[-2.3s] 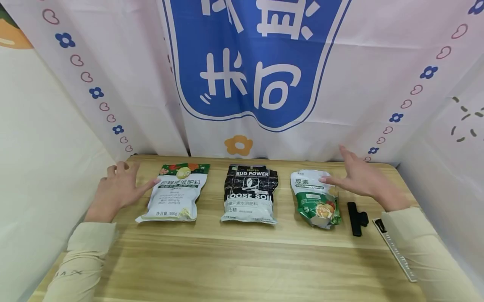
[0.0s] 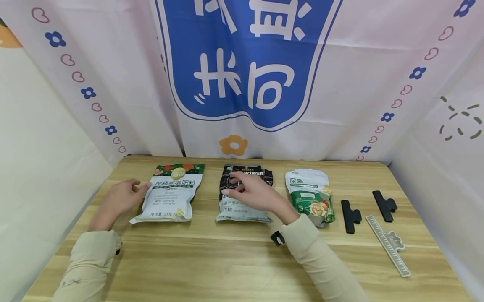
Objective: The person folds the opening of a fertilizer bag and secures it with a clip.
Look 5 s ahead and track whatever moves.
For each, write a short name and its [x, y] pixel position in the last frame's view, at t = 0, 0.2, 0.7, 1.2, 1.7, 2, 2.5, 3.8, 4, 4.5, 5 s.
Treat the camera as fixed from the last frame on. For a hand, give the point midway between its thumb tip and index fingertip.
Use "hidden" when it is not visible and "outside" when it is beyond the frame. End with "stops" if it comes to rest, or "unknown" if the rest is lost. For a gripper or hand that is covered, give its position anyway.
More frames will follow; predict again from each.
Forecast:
left hand: [139, 182] [138, 182] [140, 184] [141, 185] [143, 184] [146, 185] [153, 192] stops
right hand: [220, 182] [214, 184] [196, 191] [187, 197] [180, 205] [177, 206] [172, 204] [174, 208] [173, 209] [174, 210] [177, 212]

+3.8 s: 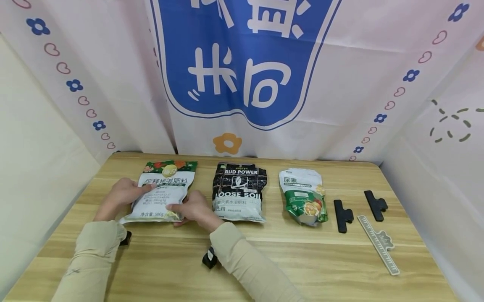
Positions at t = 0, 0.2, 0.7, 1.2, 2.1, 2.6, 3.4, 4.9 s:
white fertilizer bag with green floral top: [162, 192] [162, 192] [163, 193] [164, 192] [177, 193] [195, 197] [229, 212] [241, 232]
left hand: [143, 192] [143, 192] [141, 191] [142, 190] [153, 185] [170, 190] [202, 213] [207, 239]
right hand: [166, 207] [165, 208] [166, 210] [169, 211] [186, 212] [205, 215] [242, 228] [246, 234]

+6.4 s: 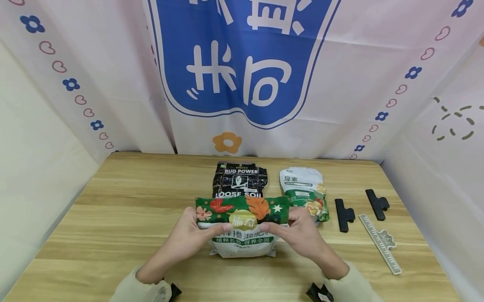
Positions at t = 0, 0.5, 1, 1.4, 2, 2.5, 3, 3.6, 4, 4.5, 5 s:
white fertilizer bag with green floral top: [243, 228] [242, 227] [242, 226] [243, 226] [243, 227] [243, 229] [243, 231] [243, 233] [243, 239] stops
left hand: [227, 218] [227, 220] [223, 219] [220, 217] [220, 218] [204, 223] [207, 200] [222, 227] [222, 231] [221, 233] [219, 234]
right hand: [254, 225] [257, 224] [258, 223] [258, 222] [260, 223] [268, 227] [264, 212] [258, 221] [257, 227] [259, 231] [261, 233]

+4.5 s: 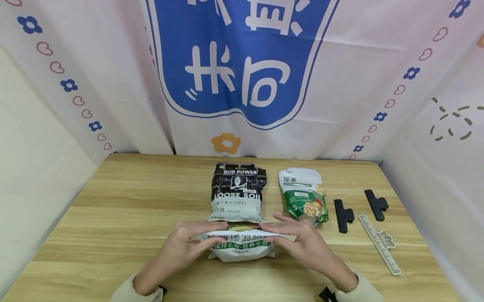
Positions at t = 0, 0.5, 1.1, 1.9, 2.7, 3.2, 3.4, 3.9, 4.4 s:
right hand: [258, 232] [260, 234] [264, 232] [265, 231] [276, 223] [298, 213] [312, 207] [346, 190] [367, 184]

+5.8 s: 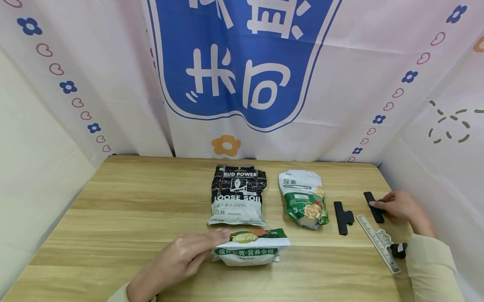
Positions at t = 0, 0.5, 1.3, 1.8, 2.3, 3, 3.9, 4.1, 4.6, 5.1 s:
black bag clip: [375, 206] [376, 207] [379, 206] [378, 200] [371, 195] [346, 191] [303, 196] [296, 200] [284, 206] [271, 228]
right hand: [372, 203] [371, 207] [372, 206] [373, 197] [365, 190] [338, 182] [297, 193] [289, 199] [279, 205] [259, 229]

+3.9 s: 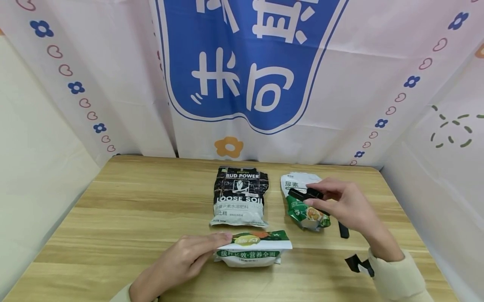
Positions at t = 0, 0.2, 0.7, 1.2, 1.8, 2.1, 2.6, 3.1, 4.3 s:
black bag clip: [306, 197] [299, 201] [287, 207] [274, 228] [264, 248] [261, 251] [252, 249] stops
right hand: [299, 195] [291, 200] [281, 206] [262, 230] [251, 250] [249, 256] [244, 256] [239, 253] [240, 250]

